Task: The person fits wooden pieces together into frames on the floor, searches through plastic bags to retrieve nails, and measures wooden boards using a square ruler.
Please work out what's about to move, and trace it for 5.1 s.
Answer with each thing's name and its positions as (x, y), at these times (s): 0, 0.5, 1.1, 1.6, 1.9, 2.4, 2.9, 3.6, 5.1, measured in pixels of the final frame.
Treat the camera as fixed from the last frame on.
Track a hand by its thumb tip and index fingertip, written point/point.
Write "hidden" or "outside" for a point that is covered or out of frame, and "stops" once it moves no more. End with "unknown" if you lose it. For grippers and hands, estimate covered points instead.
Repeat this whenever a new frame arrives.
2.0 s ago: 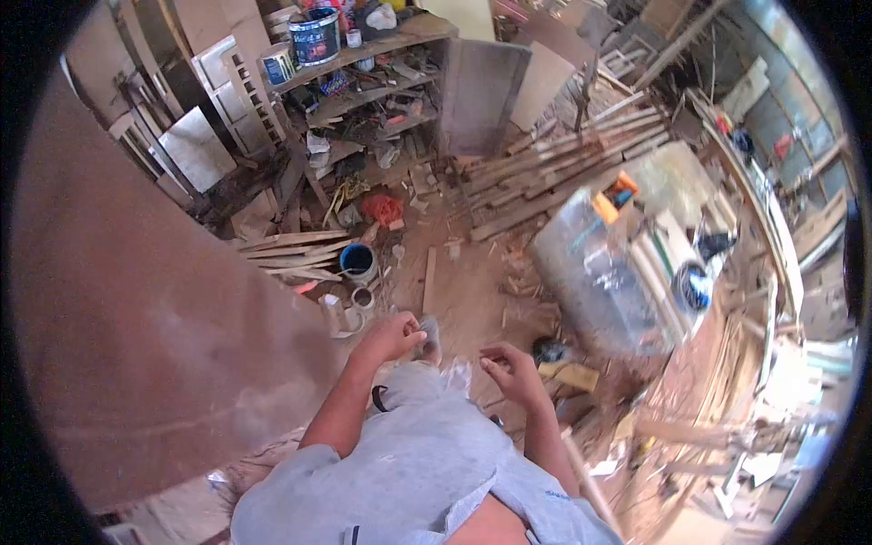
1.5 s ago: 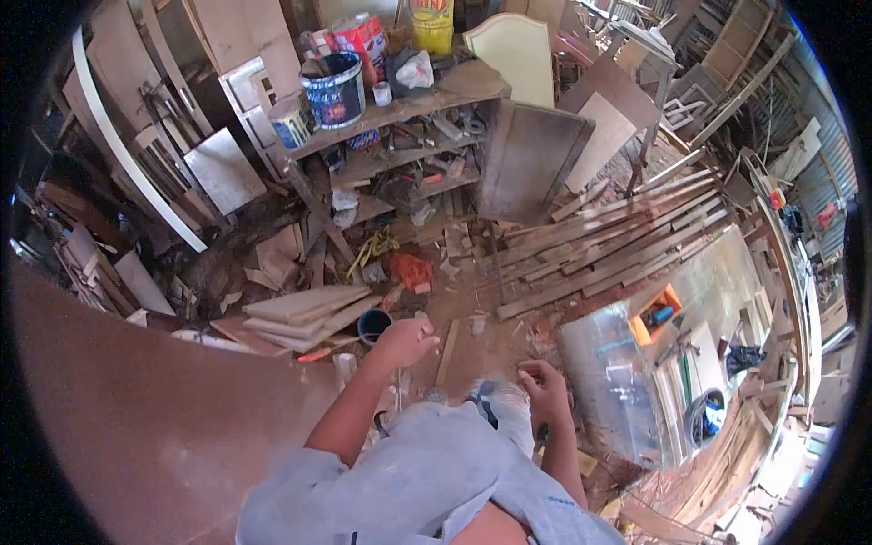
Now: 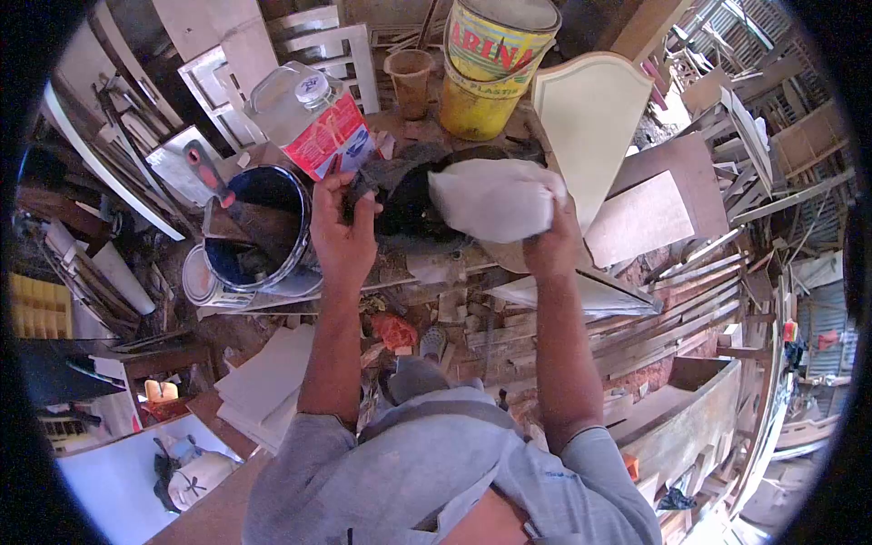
white plastic bag of nails: (493, 199) (501, 206) (424, 235) (444, 254) (438, 266) (443, 275) (451, 456) outside (222, 523)
black plastic bag: (399, 199) (418, 171) (418, 171) (418, 171) (418, 171) (418, 171) (418, 171) hidden hidden
left hand: (367, 196)/(351, 177) (419, 222)/(386, 192) (400, 227)/(382, 199) (406, 251)/(414, 238) (400, 259)/(394, 262) (383, 297)/(386, 228) (380, 479)/(348, 451) outside (237, 535)/(207, 519)
right hand: (529, 206)/(531, 187) (533, 198)/(528, 181) (444, 244)/(442, 206) (458, 336)/(442, 317) (452, 264)/(460, 232) (489, 308)/(493, 213) (527, 423)/(537, 379) outside (254, 486)/(217, 477)

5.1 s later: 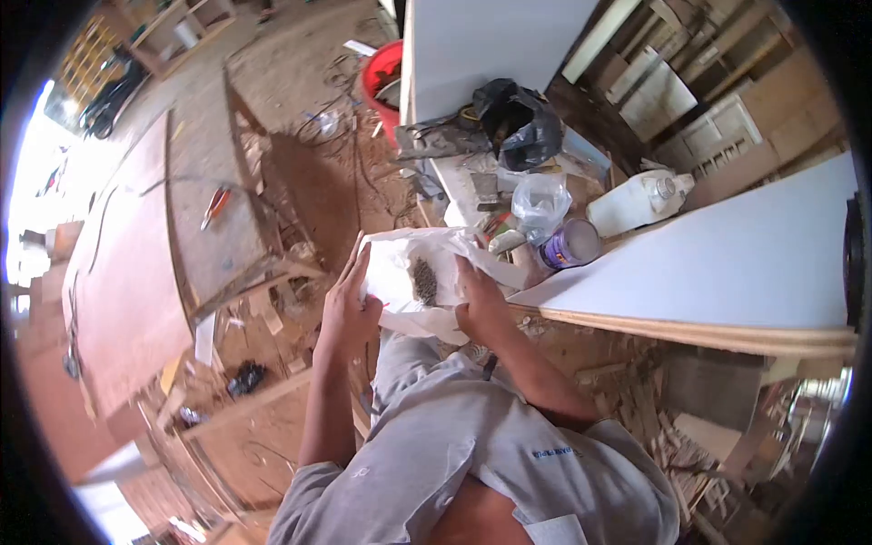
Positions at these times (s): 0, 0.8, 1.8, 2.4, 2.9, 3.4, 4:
white plastic bag of nails: (420, 282) (433, 117) (537, 157) (570, 334) hidden hidden hidden
clear plastic bag: (541, 204) (559, 213) hidden hidden hidden hidden hidden
left hand: (366, 299)/(367, 242) (428, 151)/(470, 117) (529, 134)/(567, 113) (530, 453)/(550, 444) (581, 474)/(591, 464) (649, 511)/(653, 508) (635, 534)/(638, 529)
right hand: (469, 299)/(462, 246) (574, 194)/(590, 200) (511, 175)/(545, 173) (536, 466)/(539, 452) (582, 536)/(584, 531) outside outside

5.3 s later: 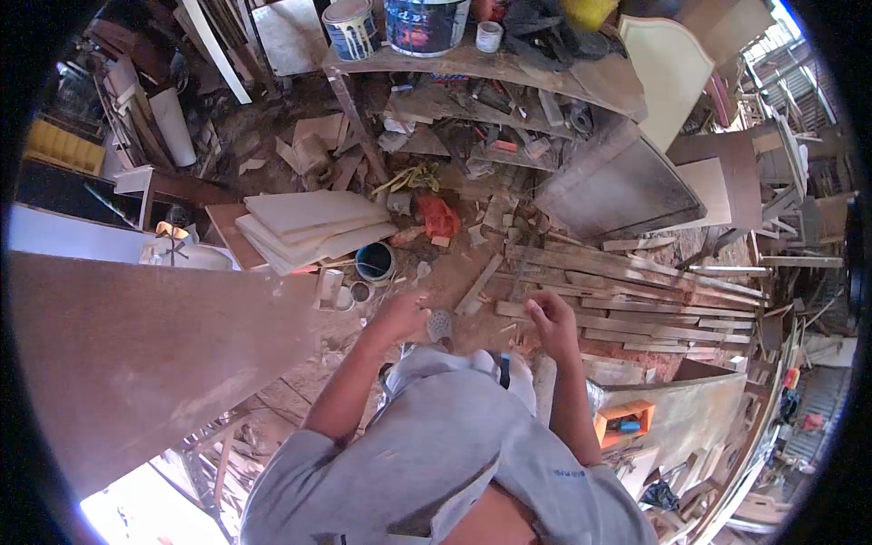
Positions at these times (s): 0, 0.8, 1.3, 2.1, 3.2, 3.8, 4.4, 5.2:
black plastic bag: (534, 34) (534, 34) (534, 34) (529, 22) (528, 21) (526, 23) (516, 12) (516, 12)
left hand: (428, 313)/(427, 296) (372, 255)/(364, 247) (392, 171)/(386, 162) (529, 30)/outside outside outside (388, 28)/(385, 20) (389, 378)/(376, 368)
right hand: (529, 305)/(530, 298) (473, 128)/(480, 128) (474, 75)/(469, 80) (550, 38)/(563, 20) (538, 31)/(542, 16) (537, 34)/(547, 20) (526, 8)/(538, 5) (324, 259)/(323, 251)

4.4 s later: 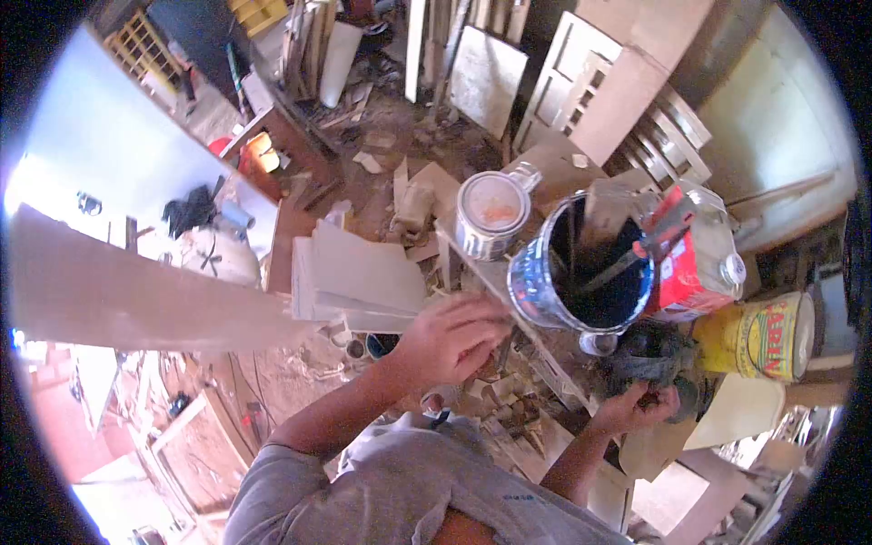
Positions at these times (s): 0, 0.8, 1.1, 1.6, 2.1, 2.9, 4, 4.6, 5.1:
left hand: (496, 343)/(504, 328) (298, 481)/(295, 468) (270, 528)/(266, 521) (213, 535)/(211, 530) (195, 544)/outside outside outside outside outside
right hand: (647, 380)/(660, 384) (296, 452)/(299, 446) (236, 494)/(233, 488) (210, 528)/(207, 523) (188, 543)/(189, 544) outside outside outside outside

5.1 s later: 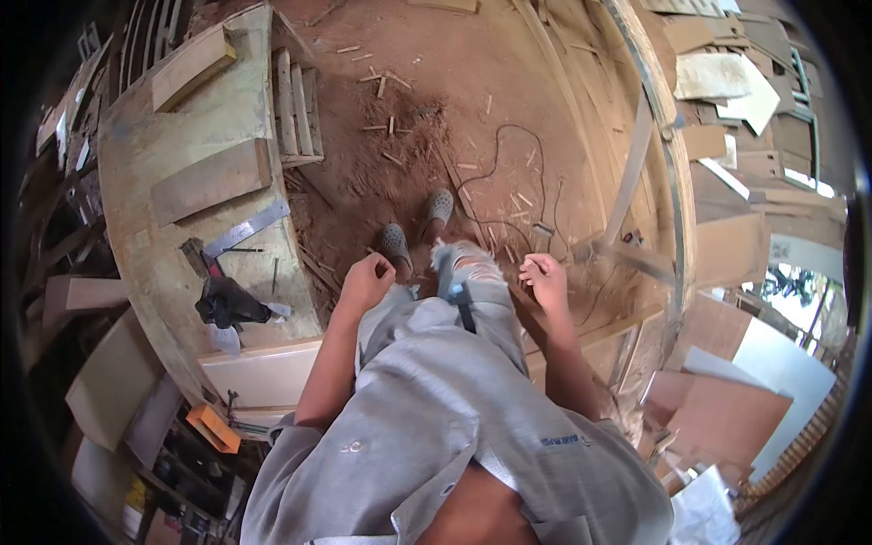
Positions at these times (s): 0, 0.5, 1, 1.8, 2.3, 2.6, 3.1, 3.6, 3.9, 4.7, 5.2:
long wooden strip: (461, 198) (461, 198) (444, 157) (621, 117) (668, 229) (675, 273) (685, 332) (679, 381) (634, 404) (514, 464) (485, 467)
left hand: (392, 270)/(386, 269) (446, 191)/(444, 190) (440, 174)/(436, 175) (545, 100)/(541, 78) (667, 174)/(650, 160) (689, 221)/(675, 204) (712, 308)/(703, 294) (708, 379)/(695, 376) (692, 354)/(684, 349) (603, 452)/(599, 449) (525, 459)/(523, 455)
right hand: (528, 262)/(527, 259) (465, 180)/(466, 181) (455, 161)/(459, 159) (683, 100)/(665, 78) (723, 244)/(720, 239) (722, 287)/(716, 289) (694, 297)/(687, 293) (703, 341)/(699, 340) (664, 368)/(656, 367) (548, 445)/(541, 445) (511, 459)/(505, 457)

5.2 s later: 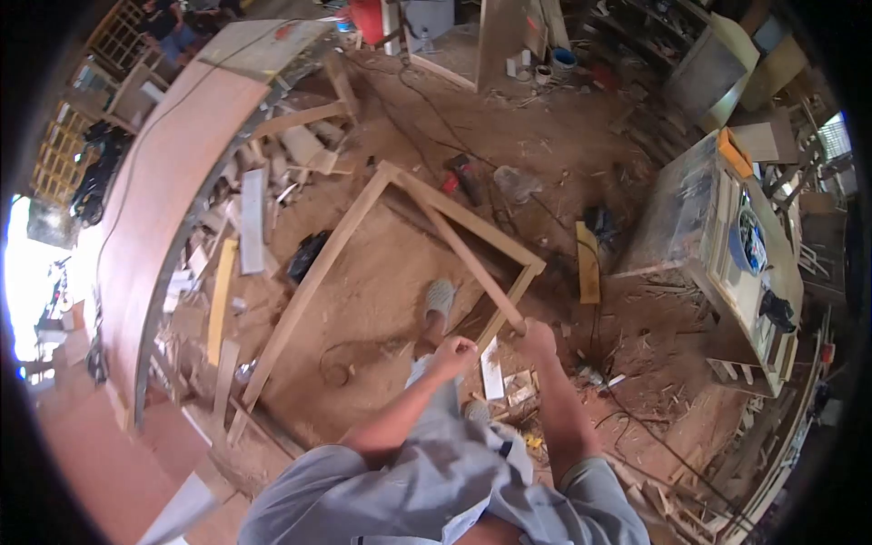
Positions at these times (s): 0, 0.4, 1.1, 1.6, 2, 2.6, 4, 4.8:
long wooden strip: (463, 252) (446, 212) (473, 230) (453, 215) (456, 209) (471, 216) (471, 216) hidden
left hand: (475, 347)/(472, 345) (485, 294)/(481, 298) (493, 327)/(487, 318) (490, 335)/(488, 323) (490, 334)/(488, 327) (489, 326)/(484, 317) (523, 339)/(530, 332) outside
right hand: (514, 334)/(524, 327) (504, 274)/(511, 266) (501, 262)/(507, 250) (518, 260)/(520, 251) (518, 257)/(521, 248) (505, 266)/(511, 257) (456, 482)/(455, 481) outside

